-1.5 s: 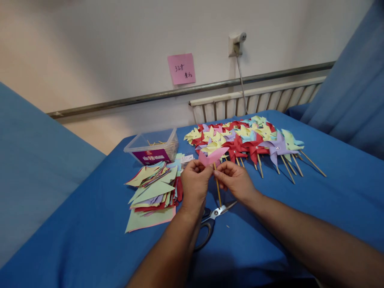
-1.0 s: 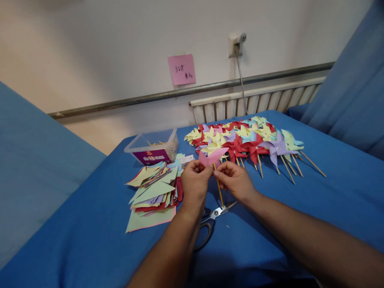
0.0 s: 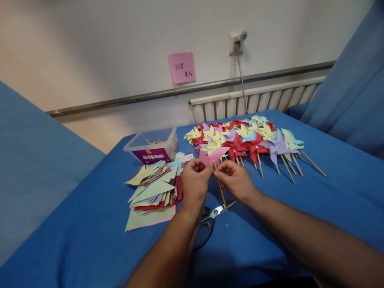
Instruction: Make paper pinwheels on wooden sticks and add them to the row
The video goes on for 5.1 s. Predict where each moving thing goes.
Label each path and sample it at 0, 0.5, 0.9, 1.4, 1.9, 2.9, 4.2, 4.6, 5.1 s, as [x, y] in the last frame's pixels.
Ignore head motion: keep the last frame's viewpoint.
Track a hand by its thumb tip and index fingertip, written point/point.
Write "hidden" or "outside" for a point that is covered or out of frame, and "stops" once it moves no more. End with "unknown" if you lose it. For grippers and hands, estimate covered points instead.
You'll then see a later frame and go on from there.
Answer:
pink paper pinwheel on a wooden stick: [212, 160] [213, 160] [215, 160] [216, 160] [217, 160] [215, 159] [221, 162] stops
left hand: [214, 163]/[207, 166] [214, 164]/[208, 167] [216, 164]/[209, 168] [218, 164]/[211, 163] [221, 165]/[213, 164] [218, 164]/[212, 163] [226, 168]/[216, 162] stops
right hand: [212, 171]/[219, 174] [209, 173]/[220, 174] [211, 171]/[222, 176] [213, 170]/[222, 176] [217, 170]/[222, 176] [213, 170]/[220, 173] [222, 161]/[222, 161] stops

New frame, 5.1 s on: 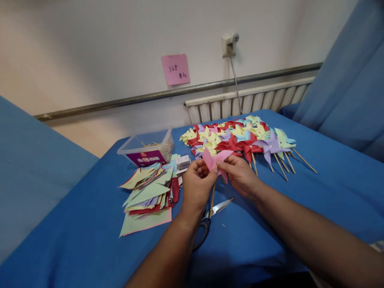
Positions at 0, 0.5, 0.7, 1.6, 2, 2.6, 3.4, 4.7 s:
pink paper pinwheel on a wooden stick: [216, 163] [216, 164] [215, 164] [206, 158] [205, 159] [206, 156] [208, 154] [207, 165]
left hand: [221, 168]/[211, 162] [220, 168]/[210, 162] [220, 169]/[210, 163] [209, 163]/[199, 161] [208, 163]/[198, 161] [209, 163]/[199, 158] [202, 158]/[197, 154] [207, 162]/[204, 161]
right hand: [216, 162]/[216, 161] [216, 163]/[215, 161] [215, 164]/[215, 163] [212, 167]/[208, 170] [209, 170]/[213, 174] [210, 167]/[215, 173] [214, 164]/[215, 171] [207, 176]/[212, 169]

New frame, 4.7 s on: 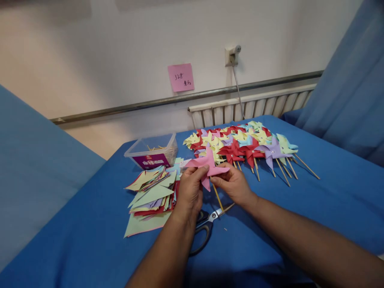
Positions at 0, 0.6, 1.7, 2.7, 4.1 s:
pink paper pinwheel on a wooden stick: [210, 168] [212, 169] [213, 170] [219, 175] [219, 172]
left hand: [210, 166]/[208, 165] [213, 168]/[213, 169] [215, 170]/[214, 167] [223, 174]/[221, 173] [222, 172]/[219, 174]
right hand: [210, 179]/[214, 172] [215, 173]/[218, 171] [215, 171]/[217, 170] [223, 168]/[220, 166] [222, 168]/[225, 168]

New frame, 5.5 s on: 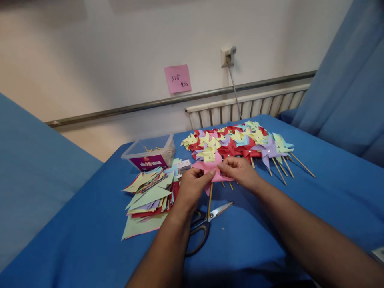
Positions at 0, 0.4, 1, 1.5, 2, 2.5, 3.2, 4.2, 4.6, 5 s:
pink paper pinwheel on a wooden stick: [214, 172] [214, 171] [214, 173] [213, 172] [215, 169] [215, 170] [203, 166] stops
left hand: [218, 171]/[214, 176] [219, 171]/[215, 176] [218, 172]/[217, 174] [219, 172]/[215, 174] [214, 168]/[215, 170] [215, 168]/[216, 172] [205, 167]/[202, 167] [203, 164]/[201, 166] [205, 165]/[201, 169] [205, 164]/[202, 171]
right hand: [217, 166]/[225, 173] [216, 167]/[226, 174] [218, 166]/[224, 174] [214, 172]/[215, 172] [217, 168]/[216, 169] [216, 169]/[214, 168] [206, 193]/[208, 189] [207, 183]/[214, 183] stops

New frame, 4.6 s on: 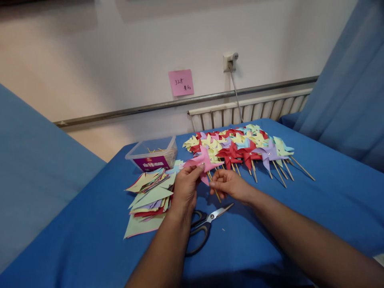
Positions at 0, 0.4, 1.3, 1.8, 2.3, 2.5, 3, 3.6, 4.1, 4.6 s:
left hand: [206, 166]/[203, 170] [207, 165]/[203, 172] [208, 165]/[207, 171] [208, 166]/[208, 173] [207, 166]/[205, 177] [207, 166]/[205, 177] [206, 166]/[205, 179] [205, 166]/[204, 181] [205, 165]/[202, 182] [204, 162]/[206, 170]

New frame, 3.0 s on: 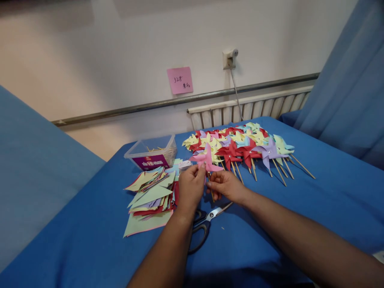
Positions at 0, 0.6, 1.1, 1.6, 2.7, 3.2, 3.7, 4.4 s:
pink paper pinwheel on a wooden stick: [206, 162] [206, 163] [206, 163] [206, 162] [207, 163] [207, 161] [205, 161] [197, 162]
left hand: [205, 165]/[205, 178] [204, 165]/[203, 180] [204, 164]/[201, 181] [203, 161]/[205, 169] [204, 162]/[204, 169] [203, 162]/[204, 166] [204, 163]/[203, 167] [199, 162]/[194, 163]

